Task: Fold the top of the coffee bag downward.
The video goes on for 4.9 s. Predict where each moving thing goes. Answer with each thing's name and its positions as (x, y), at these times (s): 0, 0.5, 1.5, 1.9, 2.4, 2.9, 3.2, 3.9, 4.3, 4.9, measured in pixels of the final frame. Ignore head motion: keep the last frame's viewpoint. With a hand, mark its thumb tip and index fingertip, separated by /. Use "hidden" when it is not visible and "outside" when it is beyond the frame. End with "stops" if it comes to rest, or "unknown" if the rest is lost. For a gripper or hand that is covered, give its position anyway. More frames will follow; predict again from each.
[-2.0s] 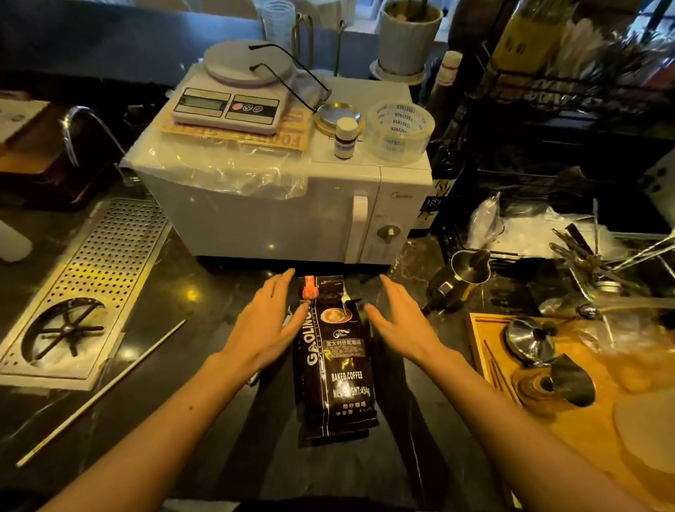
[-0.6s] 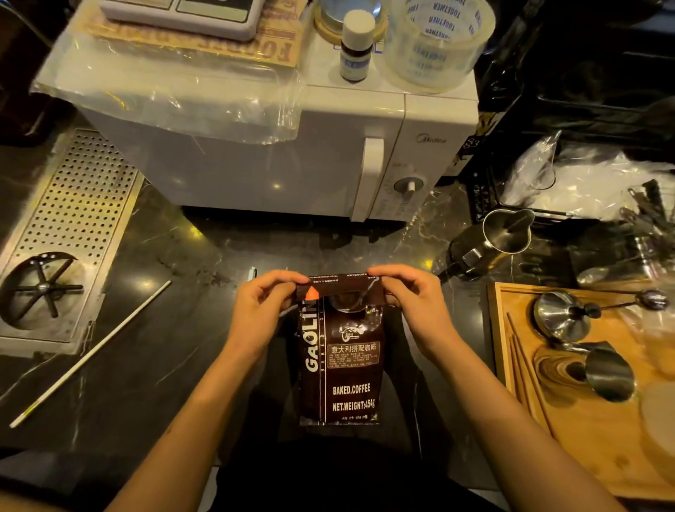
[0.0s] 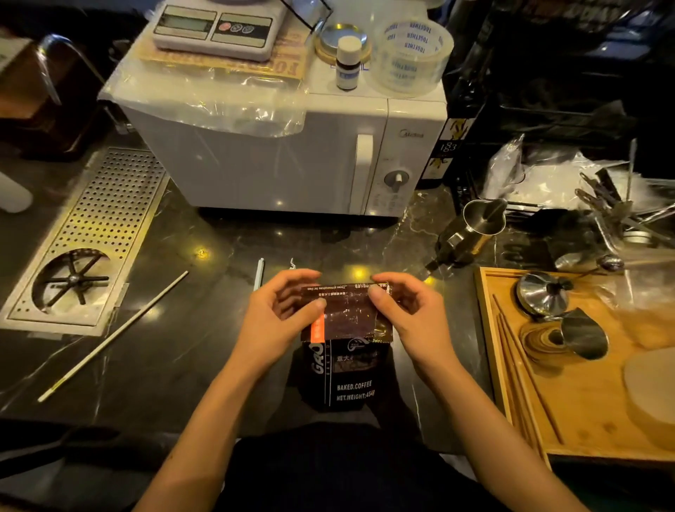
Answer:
dark brown coffee bag: (347, 344) (347, 359) (346, 356) (347, 354) (345, 354) (346, 357) (347, 368) stops
left hand: (325, 305)/(322, 278) (349, 304)/(344, 301) (343, 289)/(344, 290) (335, 288)/(344, 288) (322, 281)/(337, 292) (325, 290)/(336, 294) (346, 313)/(348, 311) (343, 316)/(343, 320) (338, 322)/(339, 316) (326, 321)/(330, 313)
right hand: (369, 292)/(370, 281) (364, 297)/(368, 302) (359, 281)/(368, 297) (366, 284)/(365, 298) (377, 281)/(363, 295) (374, 286)/(364, 300) (370, 302)/(363, 313) (359, 313)/(358, 317) (358, 314)/(361, 319) (367, 316)/(372, 317)

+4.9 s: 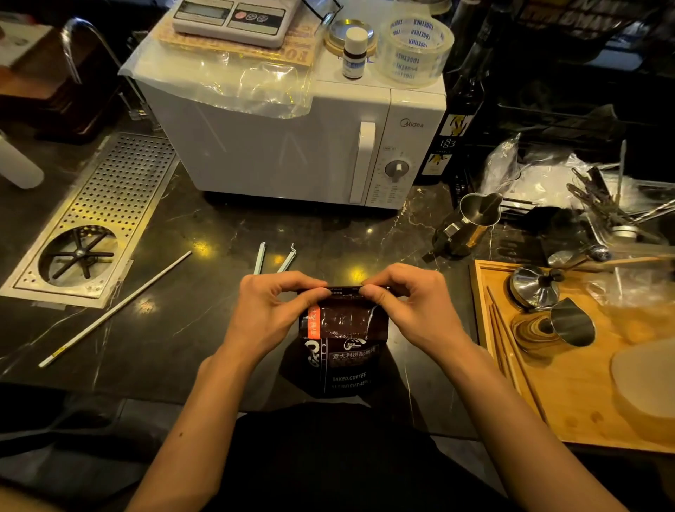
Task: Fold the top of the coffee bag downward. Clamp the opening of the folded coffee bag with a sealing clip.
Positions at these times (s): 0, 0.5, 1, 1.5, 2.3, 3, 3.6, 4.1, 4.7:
dark brown coffee bag: (345, 341) (344, 339) (345, 343) (346, 340) (345, 340) (343, 338) (345, 337) (321, 335) (220, 364)
light blue sealing clip: (272, 263) (272, 263) (272, 263) (272, 263) (272, 263) (272, 263) (272, 263) (272, 263) (235, 282)
left hand: (324, 293)/(328, 284) (325, 290)/(328, 282) (338, 297)/(341, 290) (335, 297)/(337, 290) (343, 290)/(346, 284) (330, 286)/(330, 279) (325, 298)/(328, 281) (289, 308)/(290, 294) (182, 349)/(178, 332)
right hand: (363, 290)/(368, 292) (368, 286)/(380, 292) (359, 299)/(365, 299) (361, 305)/(365, 294) (355, 289)/(354, 285) (363, 285)/(368, 286) (377, 285)/(374, 280) (351, 276)/(341, 275) (252, 301)/(264, 284)

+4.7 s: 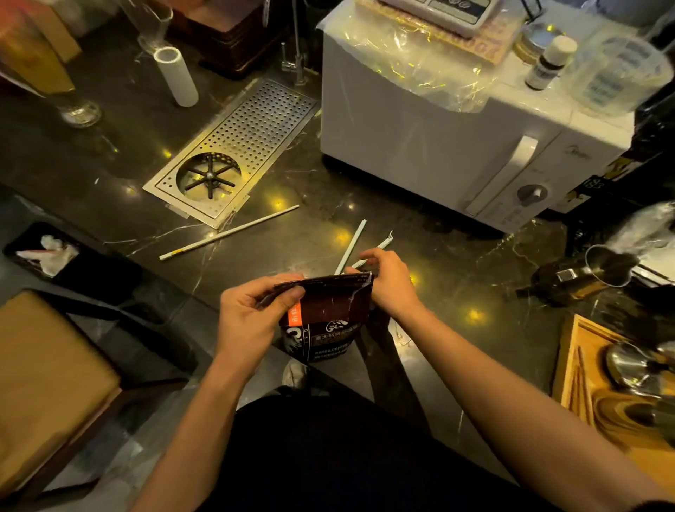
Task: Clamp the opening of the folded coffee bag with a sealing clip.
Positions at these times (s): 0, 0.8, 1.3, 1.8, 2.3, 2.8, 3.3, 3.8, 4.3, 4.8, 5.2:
dark brown coffee bag: (325, 317) (309, 304) (390, 290) (421, 295) stops
light blue sealing clip: (361, 250) (373, 244) (479, 226) (462, 260) (448, 252) (437, 253) (433, 255) (431, 257) (431, 259) (427, 254) (429, 253)
left hand: (298, 291)/(300, 275) (291, 271)/(290, 257) (382, 249)/(388, 239) (419, 247)/(428, 242) (419, 246)/(430, 238) (420, 246)/(429, 236) (426, 248)/(431, 241) (414, 254)/(416, 216) (393, 262)/(398, 212) (395, 250)/(396, 232) (396, 245)/(396, 233)
right hand: (346, 271)/(358, 259) (378, 268)/(380, 268) (475, 285)/(480, 273) (490, 299)/(488, 285) (481, 287)/(486, 271) (469, 281)/(480, 262) (455, 281)/(461, 258) (453, 283)/(459, 258) (451, 284)/(457, 262) (449, 279)/(455, 260) (448, 276)/(454, 257)

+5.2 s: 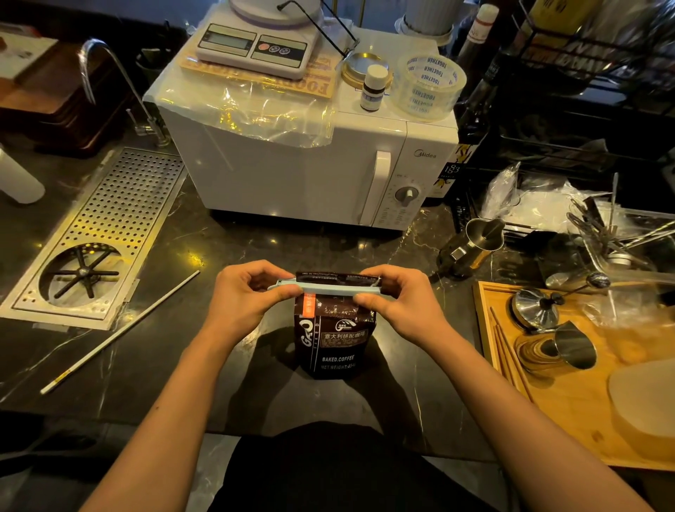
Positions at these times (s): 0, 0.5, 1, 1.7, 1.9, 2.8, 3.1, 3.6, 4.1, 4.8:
light blue sealing clip: (327, 288) (326, 290) (316, 293) (313, 291) (315, 292) (319, 290) (324, 289) (325, 287) (325, 290) (330, 305)
left hand: (298, 289)/(294, 277) (307, 294)/(303, 282) (306, 296)/(305, 289) (306, 296)/(306, 282) (307, 295)/(307, 285) (305, 289)/(302, 282) (308, 293)/(305, 287) (296, 286)/(294, 276) (296, 290)/(298, 280) (329, 291)/(329, 286)
right hand: (358, 298)/(357, 278) (357, 301)/(355, 282) (317, 296)/(315, 278) (314, 291)/(311, 268) (317, 294)/(314, 272) (337, 290)/(333, 270) (355, 295)/(352, 278) (364, 289)/(367, 273) (368, 292)/(370, 277) (343, 289)/(339, 289)

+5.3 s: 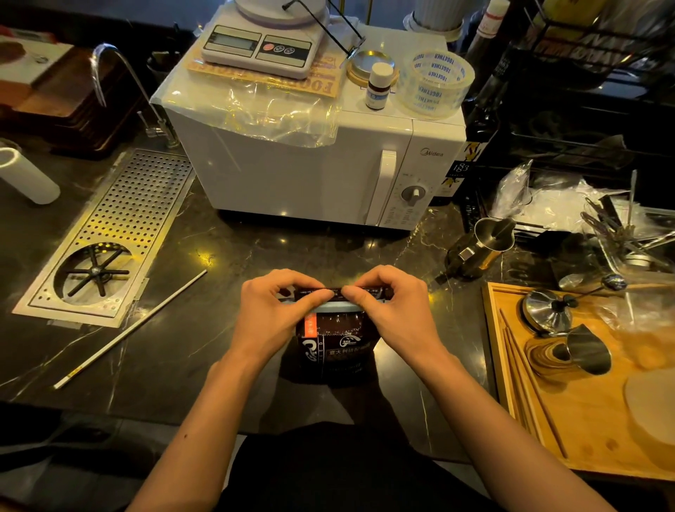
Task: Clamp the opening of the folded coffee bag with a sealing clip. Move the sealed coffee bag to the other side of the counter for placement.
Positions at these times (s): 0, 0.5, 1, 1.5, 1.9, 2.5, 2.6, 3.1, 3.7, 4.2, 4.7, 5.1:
dark brown coffee bag: (337, 336) (338, 336) (340, 335) (337, 323) (337, 322) (336, 316) (336, 313) (335, 305) (336, 305) (340, 215) (346, 128) (443, 204)
light blue sealing clip: (331, 306) (332, 309) (333, 307) (328, 287) (327, 287) (327, 277) (327, 271) (324, 256) (327, 256) (330, 156) (337, 32) (466, 101)
left hand: (327, 292)/(327, 288) (313, 295)/(315, 291) (302, 293)/(306, 292) (318, 307)/(305, 279) (324, 328)/(308, 291) (320, 315)/(303, 289) (322, 315)/(301, 291) (333, 337)/(299, 282) (335, 332)/(304, 276) (333, 261)/(294, 187) (332, 195)/(283, 86) (408, 273)/(396, 150)
right hand: (348, 287)/(353, 290) (361, 291)/(355, 292) (365, 286)/(372, 290) (368, 300)/(369, 275) (361, 308)/(363, 283) (352, 317)/(366, 284) (352, 310)/(367, 283) (341, 332)/(368, 280) (342, 332)/(371, 280) (347, 258)/(391, 193) (357, 197)/(425, 117) (434, 277)/(549, 213)

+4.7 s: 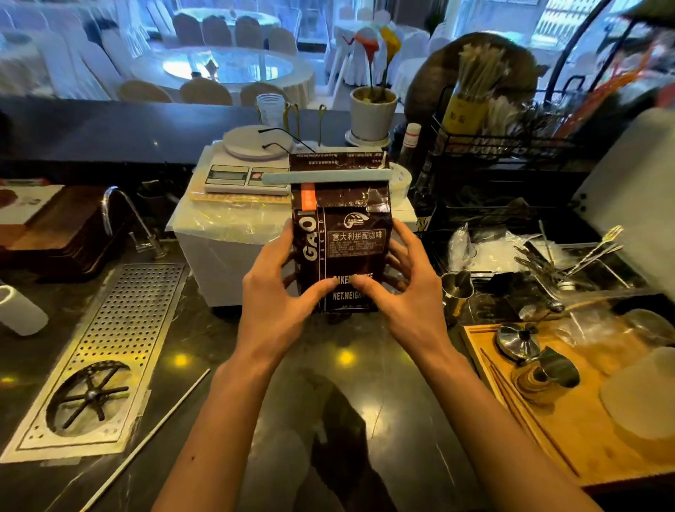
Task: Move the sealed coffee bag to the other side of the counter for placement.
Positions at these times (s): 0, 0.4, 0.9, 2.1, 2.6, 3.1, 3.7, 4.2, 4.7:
dark brown coffee bag: (341, 232) (422, 275) outside hidden hidden hidden hidden hidden hidden
light blue sealing clip: (327, 176) (420, 211) outside hidden hidden hidden hidden hidden hidden
left hand: (338, 280)/(294, 212) (409, 329)/(383, 245) outside unknown
right hand: (355, 278)/(393, 218) (428, 328)/(490, 270) unknown

